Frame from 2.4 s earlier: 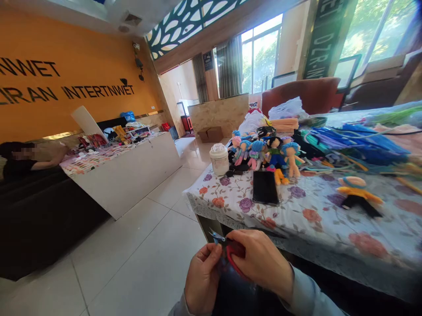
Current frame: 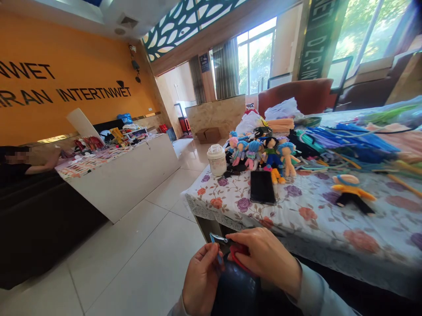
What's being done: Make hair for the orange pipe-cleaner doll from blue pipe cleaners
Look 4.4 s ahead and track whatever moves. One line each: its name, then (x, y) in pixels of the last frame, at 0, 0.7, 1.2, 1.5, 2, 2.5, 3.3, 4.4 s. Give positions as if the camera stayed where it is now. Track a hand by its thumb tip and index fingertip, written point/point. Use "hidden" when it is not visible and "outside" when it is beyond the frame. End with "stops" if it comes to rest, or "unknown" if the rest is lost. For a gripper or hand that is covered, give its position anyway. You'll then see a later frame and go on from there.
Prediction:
red-handled scissors: (232, 247) (233, 248) (234, 249) (234, 248) (234, 246) (233, 245) (233, 245) (233, 238)
short light blue pipe cleaner: (215, 242) (215, 244) (217, 246) (216, 245) (216, 244) (213, 241) (216, 240) (203, 246)
right hand: (237, 252)/(228, 249) (234, 256)/(232, 256) (234, 257)/(228, 254) (235, 252)/(235, 261) (231, 252)/(232, 257) (231, 251)/(225, 246) (232, 250)/(225, 244) (232, 250)/(229, 241)

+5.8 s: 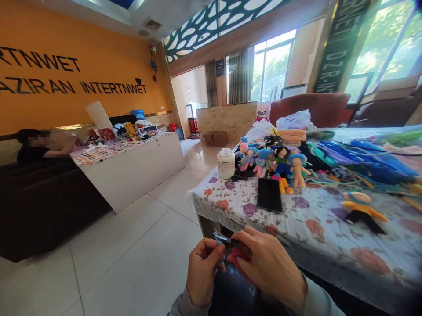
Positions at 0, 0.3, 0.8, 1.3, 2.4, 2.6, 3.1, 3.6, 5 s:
red-handled scissors: (235, 246) (236, 248) (235, 246) (235, 245) (238, 244) (239, 248) (238, 247) (238, 247) (245, 249)
right hand: (236, 253)/(232, 247) (238, 250)/(231, 245) (235, 252)/(230, 245) (234, 250)/(229, 245) (233, 254)/(233, 248) (235, 261)/(235, 248) (236, 256)/(234, 247) (235, 252)/(233, 247) (244, 254)/(240, 245)

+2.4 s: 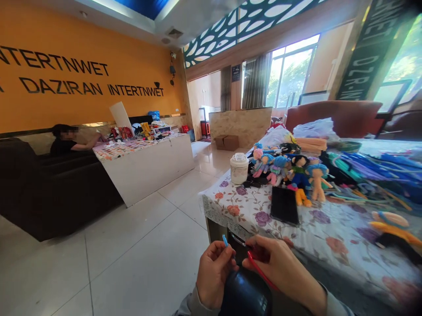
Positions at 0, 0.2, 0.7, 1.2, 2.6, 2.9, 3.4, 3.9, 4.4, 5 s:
red-handled scissors: (251, 251) (251, 255) (251, 254) (251, 254) (257, 257) (255, 256) (257, 257) (256, 257) (253, 256) (252, 255)
short light blue pipe cleaner: (226, 242) (227, 242) (233, 246) (232, 244) (233, 244) (234, 245) stops
left hand: (234, 246)/(229, 250) (236, 248)/(231, 252) (239, 250)/(236, 254) (239, 250)/(236, 256) (240, 250)/(234, 256) (241, 251)/(235, 257) stops
right hand: (244, 261)/(245, 255) (247, 269)/(247, 255) (248, 263)/(247, 253) (247, 259)/(245, 253) (256, 262)/(253, 253) (255, 261)/(251, 252) stops

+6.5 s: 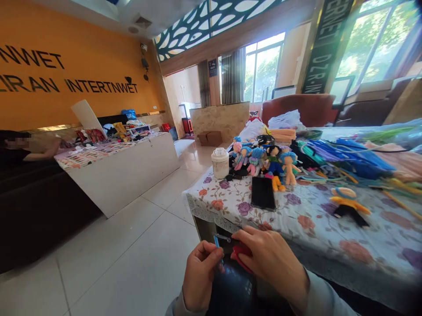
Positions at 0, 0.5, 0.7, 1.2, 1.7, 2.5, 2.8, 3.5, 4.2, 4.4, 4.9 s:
red-handled scissors: (238, 246) (241, 244) (241, 241) (241, 236) (239, 238) (239, 238) (241, 238) (237, 246) stops
left hand: (225, 249)/(216, 255) (226, 248)/(216, 258) (225, 248)/(216, 257) (223, 248)/(217, 255) (224, 248)/(216, 254) (223, 248)/(215, 254) (224, 248)/(220, 242) (225, 248)/(217, 256) (225, 249)/(217, 258) stops

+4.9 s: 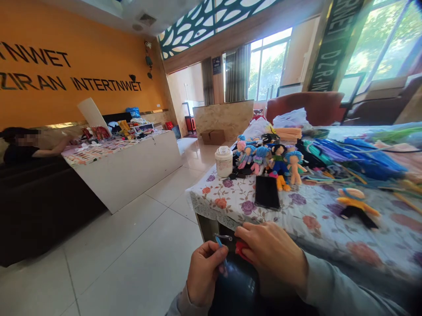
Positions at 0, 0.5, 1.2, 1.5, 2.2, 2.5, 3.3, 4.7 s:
red-handled scissors: (240, 243) (241, 241) (239, 242) (240, 239) (239, 241) (240, 237) (240, 235) (240, 234)
left hand: (230, 246)/(221, 258) (230, 247)/(220, 256) (229, 246)/(221, 256) (227, 245)/(222, 249) (228, 245)/(222, 253) (228, 246)/(221, 254) (227, 244)/(222, 254) (224, 244)/(224, 248)
right hand: (241, 241)/(243, 244) (243, 241)/(244, 240) (240, 240)/(241, 240) (239, 246)/(237, 237) (242, 240)/(243, 240) (243, 236)/(244, 237) (241, 236)/(239, 233) (241, 239)/(237, 233)

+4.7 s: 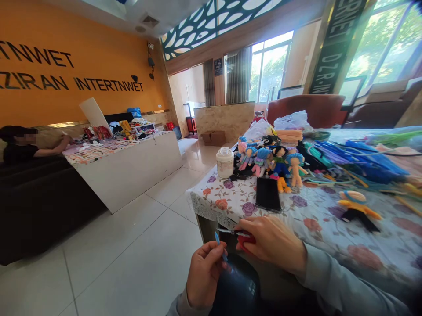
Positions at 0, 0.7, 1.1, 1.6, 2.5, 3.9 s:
left hand: (225, 245)/(225, 249) (226, 245)/(223, 252) (224, 242)/(225, 245) (225, 243)/(225, 246) (226, 244)/(220, 255) (223, 242)/(215, 256)
right hand: (242, 241)/(238, 234) (243, 239)/(241, 237) (241, 242)/(238, 236) (242, 242)/(240, 237) (244, 239)/(242, 238) (237, 229)/(239, 231)

